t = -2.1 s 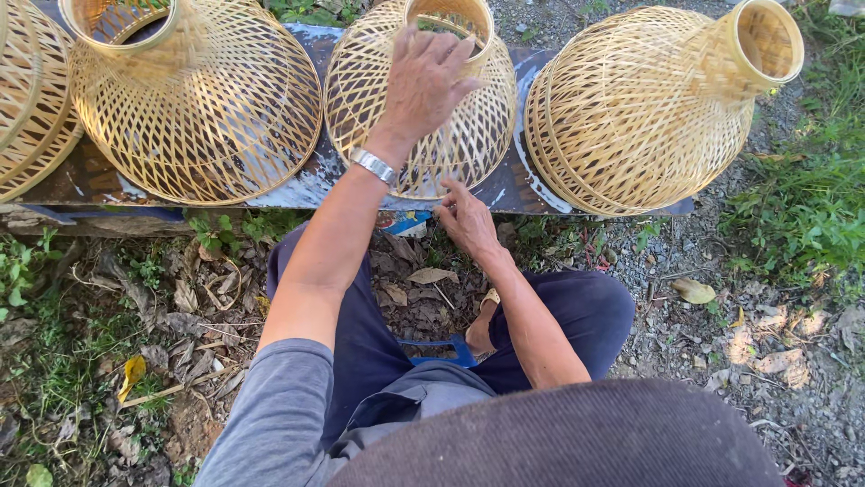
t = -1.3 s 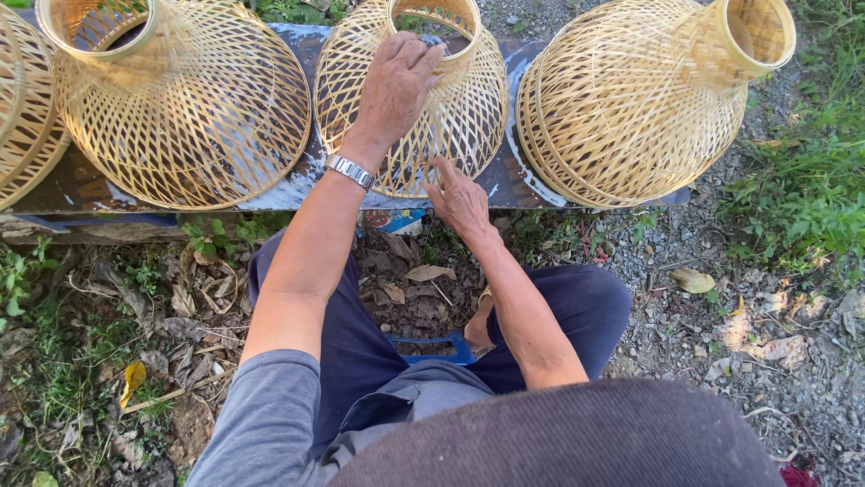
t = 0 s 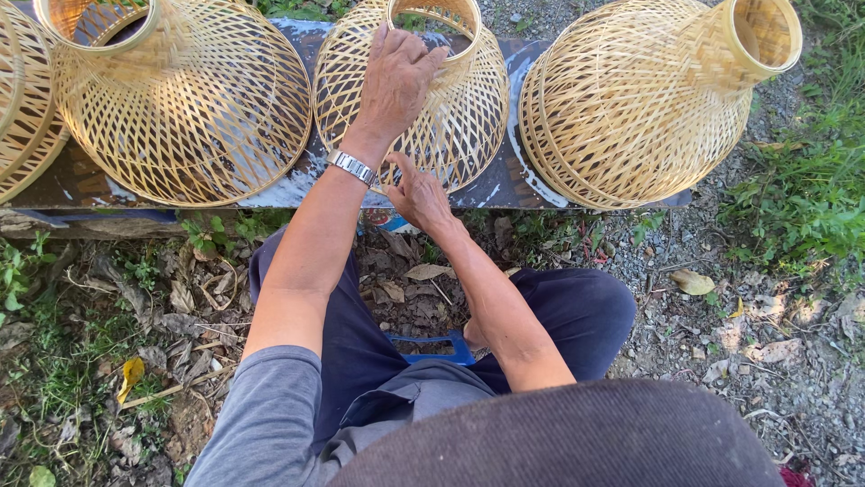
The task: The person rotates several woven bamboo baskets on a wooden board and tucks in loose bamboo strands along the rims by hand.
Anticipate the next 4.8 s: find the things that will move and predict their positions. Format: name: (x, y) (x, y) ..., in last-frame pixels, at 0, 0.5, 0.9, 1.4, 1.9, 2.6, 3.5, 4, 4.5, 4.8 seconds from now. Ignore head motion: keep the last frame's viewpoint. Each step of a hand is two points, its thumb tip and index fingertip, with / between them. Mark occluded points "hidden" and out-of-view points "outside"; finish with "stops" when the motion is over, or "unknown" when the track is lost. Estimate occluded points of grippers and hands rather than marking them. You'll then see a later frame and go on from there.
left hand: (431, 70)/(444, 51) (425, 72)/(434, 61) (440, 83)/(440, 69) (440, 82)/(439, 71) (440, 83)/(439, 72) (434, 89)/(435, 81) (436, 89)/(431, 78) (439, 95)/(437, 84) (428, 90)/(432, 79) (440, 87)/(438, 78)
right hand: (390, 188)/(393, 158) (394, 202)/(395, 168) (444, 196)/(454, 173) (443, 193)/(452, 175) (432, 200)/(440, 176) (424, 219)/(430, 197) (436, 201)/(445, 179) (431, 208)/(438, 189) (444, 216)/(455, 195) (445, 207)/(457, 181)

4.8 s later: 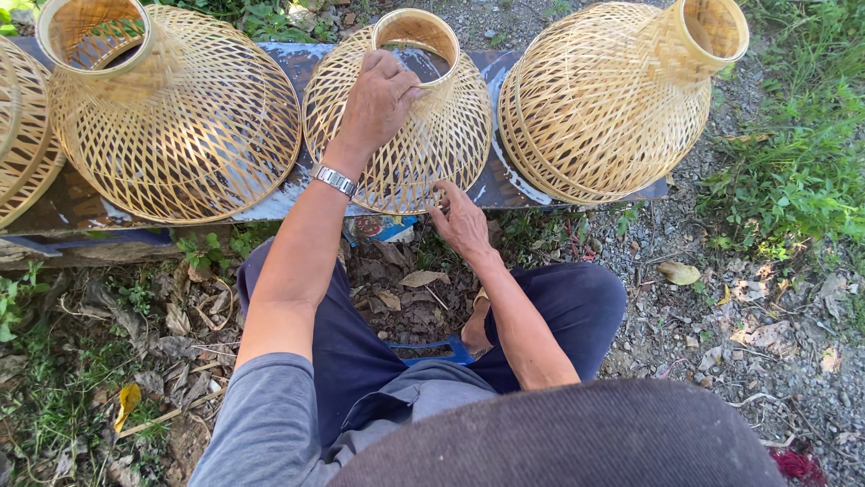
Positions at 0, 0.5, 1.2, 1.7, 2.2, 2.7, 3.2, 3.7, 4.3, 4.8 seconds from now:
right hand: (430, 211)/(440, 186) (422, 204)/(431, 181) (406, 237)/(410, 208) (422, 214)/(429, 185) (418, 208)/(427, 184) (409, 228)/(413, 191) (431, 216)/(441, 188) (422, 216)/(426, 193) (428, 219)/(435, 200) (415, 216)/(423, 190)

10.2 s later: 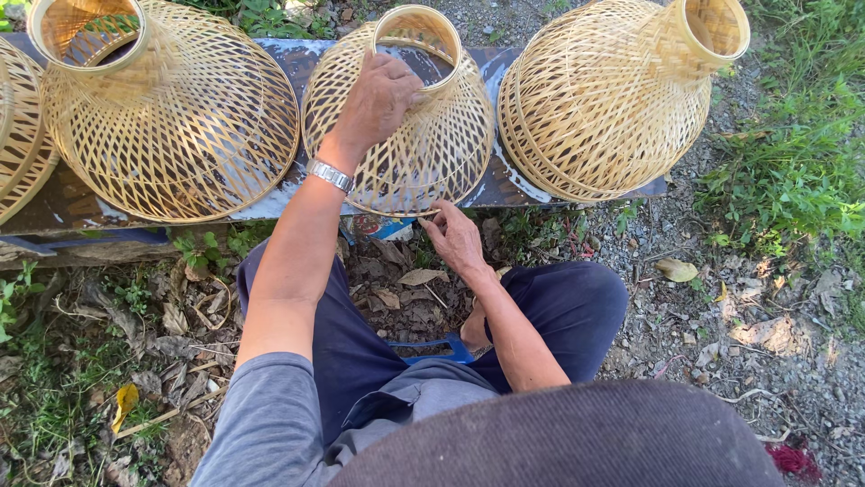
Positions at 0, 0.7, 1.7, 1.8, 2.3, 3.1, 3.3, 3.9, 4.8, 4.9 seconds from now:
woven bamboo basket with narrow neck: (399, 118) (402, 114) (407, 125) (411, 132) (415, 130) (417, 126) (437, 123) (432, 129) (426, 128) (422, 128)
left hand: (416, 95)/(420, 84) (404, 103)/(387, 52) (415, 102)/(396, 73) (418, 106)/(409, 69) (427, 115)/(419, 79) (424, 95)/(436, 91) (437, 102)/(445, 77) (444, 102)/(444, 79) (408, 101)/(410, 64) (424, 105)/(432, 71)
right hand: (423, 224)/(433, 205) (371, 193)/(380, 167) (407, 246)/(411, 221) (421, 238)/(428, 217) (427, 221)/(434, 193) (454, 265)/(462, 243) (456, 266)/(465, 245) (457, 278)/(462, 255) stops

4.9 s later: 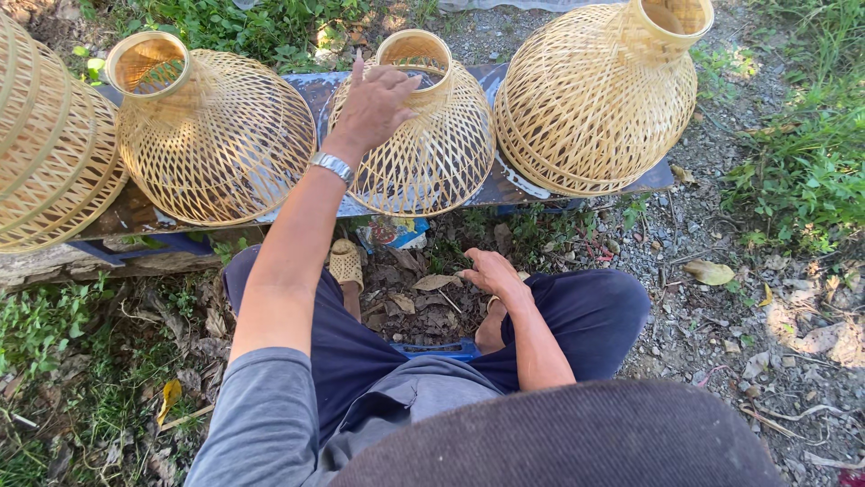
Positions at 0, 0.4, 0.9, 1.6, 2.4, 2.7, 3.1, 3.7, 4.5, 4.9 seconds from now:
left hand: (410, 109)/(415, 78) (410, 94)/(420, 94) (405, 99)/(425, 89) (412, 98)/(429, 82) (412, 97)/(425, 84) (414, 100)/(423, 89) (414, 100)/(419, 93) (415, 102)/(423, 90) (358, 166)/(332, 131) (381, 187)/(359, 140)
right hand: (463, 275)/(468, 255) (461, 186)/(483, 161) (475, 98)/(479, 87) (492, 37)/(475, 61) (491, 90)/(479, 81) (506, 57)/(489, 66) (491, 47)/(464, 63) (451, 128)/(447, 119) (431, 200)/(438, 181) (360, 177)/(365, 145)

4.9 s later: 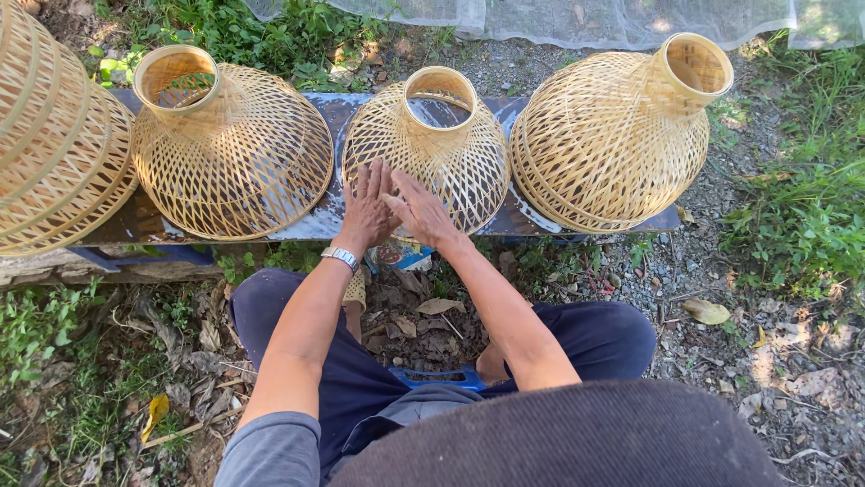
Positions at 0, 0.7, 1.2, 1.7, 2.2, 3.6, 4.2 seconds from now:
woven bamboo basket with narrow neck: (426, 157) (423, 166) (393, 85) (201, 90) (231, 129) (216, 145) (210, 143)
left hand: (403, 212)/(385, 165) (431, 157)/(434, 122) (389, 68)/(397, 60) (170, 37)/(166, 50) (208, 57)/(209, 68) (194, 101)/(185, 74) (242, 227)/(180, 234)
right hand: (389, 205)/(395, 174) (462, 315)/(465, 290) (471, 308)/(475, 285) (471, 314)/(474, 290) (469, 316)/(472, 291) stops

